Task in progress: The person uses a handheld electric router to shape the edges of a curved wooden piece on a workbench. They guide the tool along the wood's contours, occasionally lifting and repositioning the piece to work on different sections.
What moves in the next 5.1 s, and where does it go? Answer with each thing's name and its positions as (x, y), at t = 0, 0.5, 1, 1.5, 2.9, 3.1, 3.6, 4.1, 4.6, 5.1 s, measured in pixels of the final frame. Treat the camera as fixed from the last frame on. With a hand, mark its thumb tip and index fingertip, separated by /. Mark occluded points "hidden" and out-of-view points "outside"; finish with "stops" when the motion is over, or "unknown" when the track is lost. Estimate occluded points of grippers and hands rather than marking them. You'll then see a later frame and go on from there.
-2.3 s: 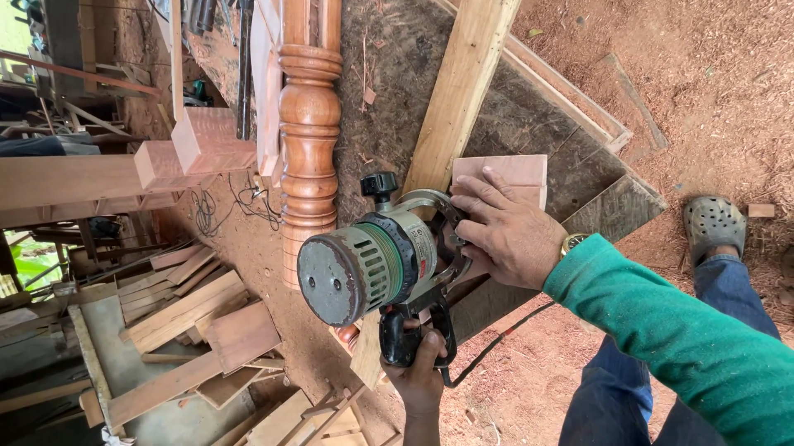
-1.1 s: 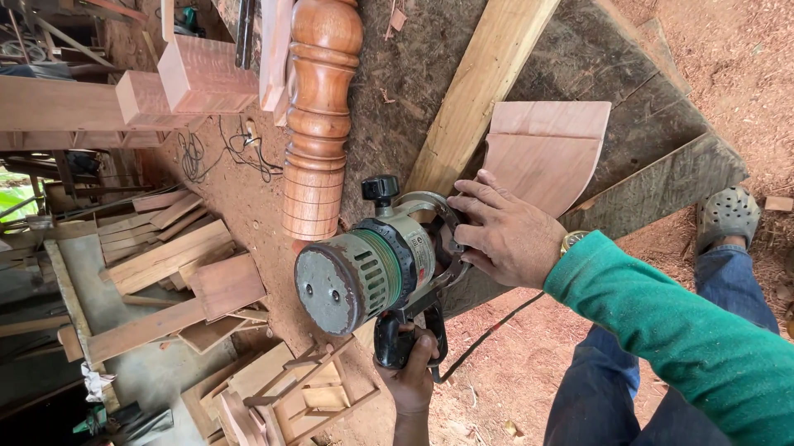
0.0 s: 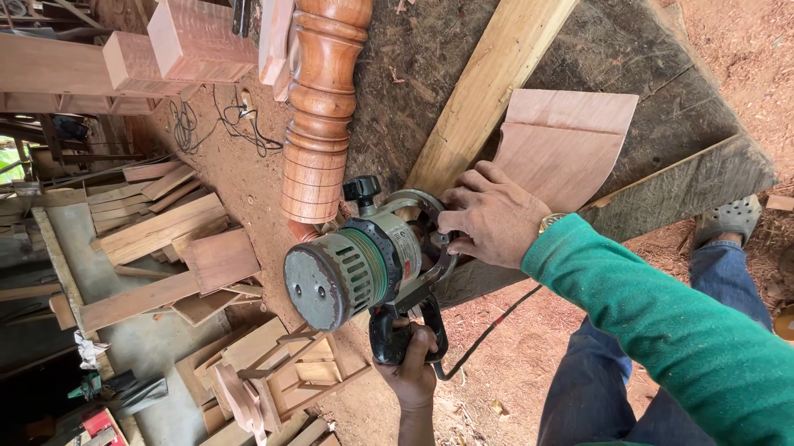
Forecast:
green and silver electric router: (366, 264) (367, 270) (373, 278) (376, 287) (388, 296) (390, 300) (402, 309) (411, 303) (414, 307) (421, 305)
left hand: (422, 332)/(410, 325) (425, 335)/(413, 327) (427, 340)/(416, 333) (433, 347)/(421, 341) (457, 343)/(443, 337) (460, 344)/(448, 342) (482, 343)/(472, 341) (492, 322)/(480, 323) (498, 321)/(482, 318) (505, 313)/(494, 313)
right hand: (449, 252)/(449, 231) (451, 254)/(451, 235) (461, 250)/(449, 243) (453, 246)/(445, 247) (469, 232)/(440, 241) (471, 236)/(438, 244) (461, 236)/(439, 243) (476, 234)/(443, 241) (485, 237)/(440, 242) (489, 246)/(447, 241)

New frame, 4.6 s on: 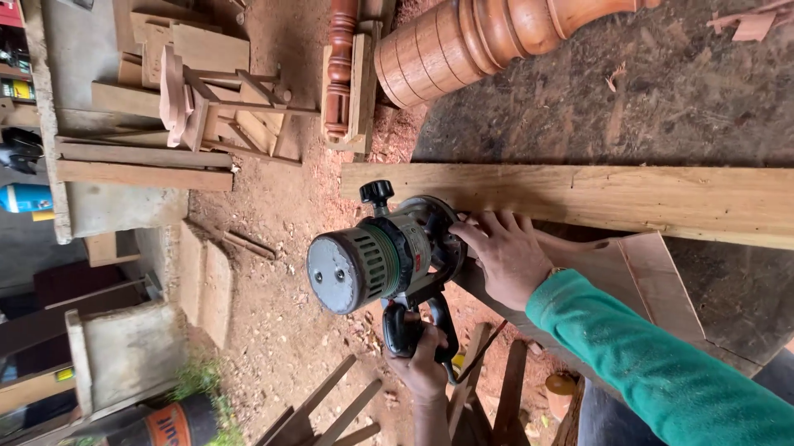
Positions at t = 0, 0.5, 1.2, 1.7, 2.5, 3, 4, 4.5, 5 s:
green and silver electric router: (382, 255) (389, 254) (397, 269) (398, 277) (401, 277) (379, 267) (399, 285) (425, 293) (435, 298)
left hand: (432, 332)/(423, 317) (442, 332)/(435, 322) (466, 339)/(454, 327) (469, 342)/(457, 334) (482, 341)/(461, 332) (455, 325)/(444, 317) (484, 340)/(465, 334) (515, 350)/(500, 344) (523, 362)/(506, 354)
right hand: (490, 260)/(454, 228) (484, 265)/(459, 229) (502, 269)/(461, 231) (543, 281)/(523, 244) (573, 294)/(547, 250) (571, 298)/(550, 254) (567, 295)/(547, 255) (571, 293)/(547, 258) (639, 358)/(562, 279)

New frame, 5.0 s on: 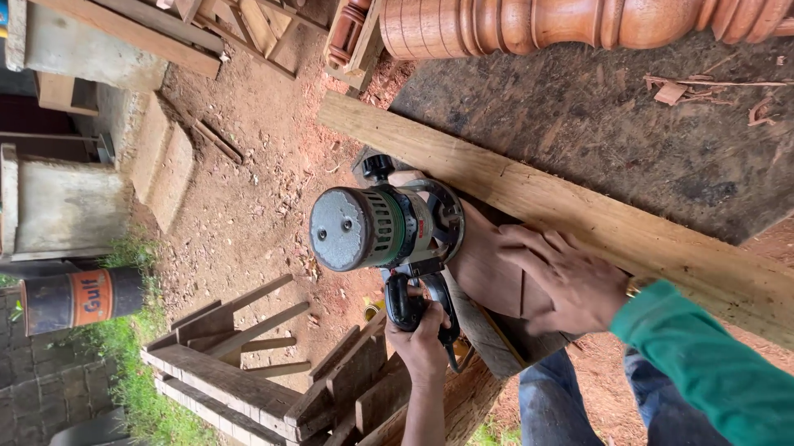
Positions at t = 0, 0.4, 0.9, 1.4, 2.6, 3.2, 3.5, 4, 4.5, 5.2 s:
green and silver electric router: (385, 228) (387, 240) (392, 254) (411, 271) (464, 321) (476, 334) (479, 337) (487, 341) (489, 345) (482, 342)
left hand: (437, 308)/(426, 297) (438, 322)/(430, 312) (450, 335)/(439, 326) (483, 341)/(470, 334) (561, 387)/(548, 383) (586, 402)/(560, 391) (589, 400)/(569, 392) (595, 407)/(573, 400) (598, 409)/(578, 404) (584, 414)/(552, 393)
right hand: (529, 337)/(500, 254) (533, 341)/(500, 261) (530, 331)/(498, 257) (539, 316)/(500, 252) (555, 307)/(514, 250) (559, 287)/(515, 255) (561, 283)/(515, 256) (550, 269)/(510, 253) (559, 267)/(513, 255) (552, 273)/(510, 256)

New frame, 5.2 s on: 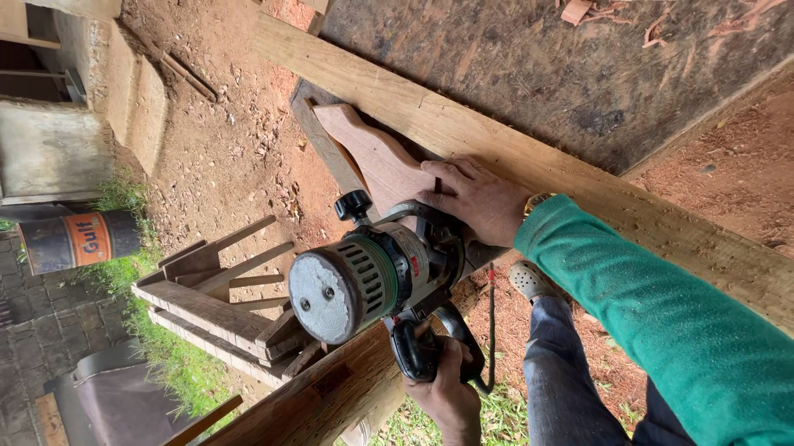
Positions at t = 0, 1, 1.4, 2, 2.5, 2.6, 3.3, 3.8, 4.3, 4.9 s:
green and silver electric router: (375, 274) (269, 194) (260, 177) (193, 83) (275, 77) (298, 77) (396, 128) (375, 122) (345, 132) (344, 145)
curved pinkish wooden piece: (391, 177) (350, 155) (346, 137) (423, 191) (399, 177) (400, 170) (384, 157) stops
left hand: (456, 344)/(433, 324) (273, 278)/(264, 276) (259, 261)/(258, 248) (196, 179)/(192, 169) (237, 142)/(239, 118) (251, 138)/(256, 101) (318, 150)/(333, 130) (315, 139)/(324, 128) (293, 154)/(304, 138) (291, 158)/(302, 144)
right hand: (463, 216)/(421, 195) (369, 234)/(372, 156) (362, 215)/(372, 148) (442, 234)/(479, 201) (403, 201)/(456, 195) (408, 200)/(446, 206) (386, 193)/(427, 213) (379, 208)/(398, 209) (371, 210)/(388, 204) (370, 216)/(381, 216)

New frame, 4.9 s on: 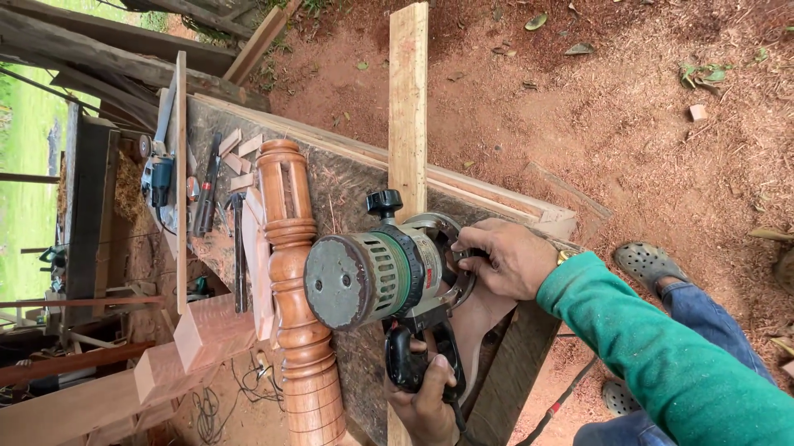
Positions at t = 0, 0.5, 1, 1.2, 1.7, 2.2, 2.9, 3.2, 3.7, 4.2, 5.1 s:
green and silver electric router: (387, 273) (393, 278) (390, 285) (386, 286) (377, 292) (379, 297) (392, 315) (398, 324) (408, 338) (420, 348) (428, 358)
left hand: (439, 355)/(429, 348) (444, 363)/(434, 355) (444, 369)/(434, 360) (441, 367)/(431, 361) (437, 365)/(425, 359) (438, 367)/(428, 360) (452, 375)/(439, 374) (456, 382)/(444, 379) (467, 383)/(458, 386) (486, 391)/(474, 394) (495, 382)/(484, 384)
right hand: (465, 264)/(458, 253) (469, 270)/(466, 259) (464, 280)/(456, 263) (462, 280)/(454, 261) (450, 281)/(445, 259) (446, 276)/(444, 262) (451, 284)/(447, 273) (457, 289)/(448, 279) (466, 298)/(451, 283) (469, 300)/(455, 288) (471, 308)/(460, 294)

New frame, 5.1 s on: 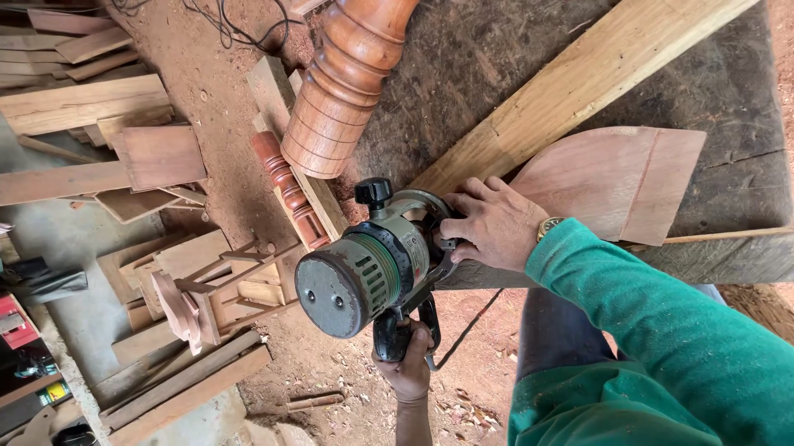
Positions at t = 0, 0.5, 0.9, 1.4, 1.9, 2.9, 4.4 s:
green and silver electric router: (375, 270) (376, 276) (380, 284) (387, 289) (390, 290) (401, 292) (422, 303)
left hand: (421, 331)/(410, 326) (429, 337)/(419, 331) (437, 341)/(427, 338) (453, 338)/(441, 332) (459, 337)/(449, 332) (480, 337)/(466, 333) (512, 339)/(498, 338)
right hand: (451, 260)/(452, 237) (452, 262)/(451, 238) (453, 264)/(451, 243) (452, 255)/(449, 241) (456, 249)/(452, 240) (463, 243)/(457, 235) (480, 228)/(472, 233)

